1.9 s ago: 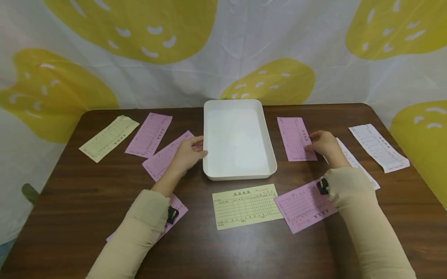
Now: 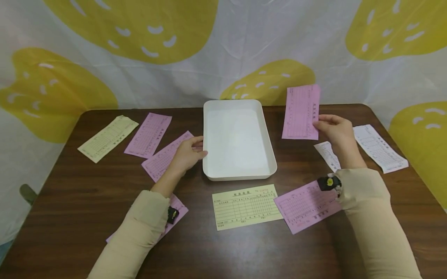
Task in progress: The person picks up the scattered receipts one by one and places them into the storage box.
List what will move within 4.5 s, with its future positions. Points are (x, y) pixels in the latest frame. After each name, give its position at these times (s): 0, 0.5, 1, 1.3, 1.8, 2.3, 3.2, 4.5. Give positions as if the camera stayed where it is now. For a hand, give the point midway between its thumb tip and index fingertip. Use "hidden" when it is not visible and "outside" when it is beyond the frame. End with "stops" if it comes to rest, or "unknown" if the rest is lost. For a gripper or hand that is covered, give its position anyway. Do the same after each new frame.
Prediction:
pink receipt: (301, 113) (271, 112) (249, 124) (242, 130) (238, 139) (234, 144) stops
white receipt: (331, 158) (331, 158) (331, 158) (331, 158) (331, 158) (331, 158) (331, 158) (345, 166)
right hand: (311, 121) (284, 120) (263, 128) (257, 132) (253, 138) (253, 138) (307, 126) (348, 153)

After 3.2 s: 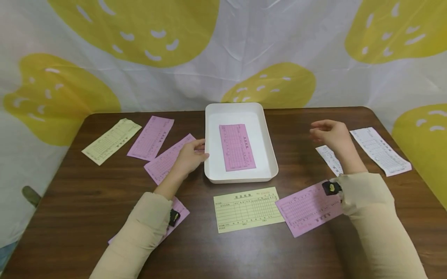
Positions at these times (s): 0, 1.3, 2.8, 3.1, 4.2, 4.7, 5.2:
white receipt: (332, 161) (347, 169) hidden (337, 142) (275, 127) (253, 141) (244, 147)
right hand: (308, 129) (350, 156) unknown

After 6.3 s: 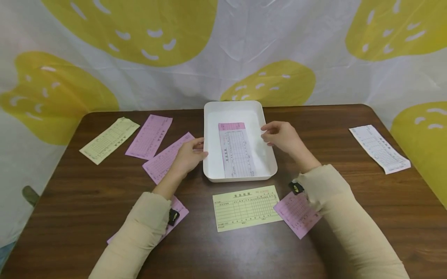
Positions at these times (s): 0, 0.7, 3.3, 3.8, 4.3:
white receipt: (379, 148) (379, 148) hidden hidden (368, 138)
right hand: (263, 134) (330, 126) unknown

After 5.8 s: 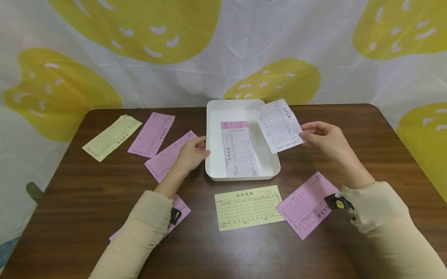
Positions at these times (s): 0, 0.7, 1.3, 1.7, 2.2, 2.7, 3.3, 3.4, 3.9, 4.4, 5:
white receipt: (281, 126) (247, 142) (242, 147) (242, 150) stops
pink receipt: (310, 205) (310, 205) (310, 205) (310, 205) (310, 205) (310, 205) (310, 205) (310, 205) (317, 207) (317, 203) (317, 185)
right hand: (298, 133) (267, 144) (263, 149) (265, 148) (278, 145) (304, 152) (314, 164) (315, 165) (314, 170) (316, 170) (326, 165)

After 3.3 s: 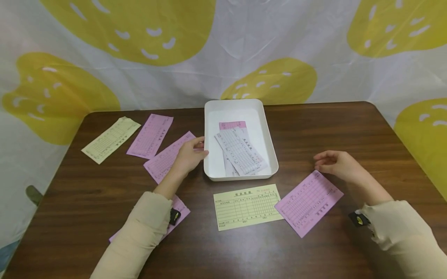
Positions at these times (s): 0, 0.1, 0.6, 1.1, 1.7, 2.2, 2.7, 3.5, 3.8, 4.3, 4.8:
pink receipt: (309, 203) (309, 203) (310, 203) (311, 199) (310, 181) (312, 154) (291, 143) (263, 129) (252, 136) (242, 145) (239, 149)
right hand: (312, 162) (313, 163) (312, 169) (314, 169) (324, 163) (334, 151) unknown

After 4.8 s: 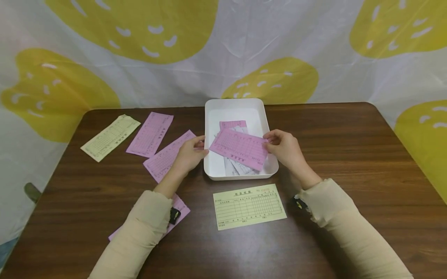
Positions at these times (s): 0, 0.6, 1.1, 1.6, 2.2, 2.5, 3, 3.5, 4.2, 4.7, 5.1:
yellow receipt: (249, 206) (249, 206) (249, 206) (249, 206) (249, 206) (249, 206) (250, 206) (255, 200) (258, 199) (267, 195) (264, 194)
right hand: (265, 142) (266, 142) (270, 141) (281, 147) (282, 168) (279, 177) (276, 183) (282, 185) (284, 181) (291, 177) (290, 175)

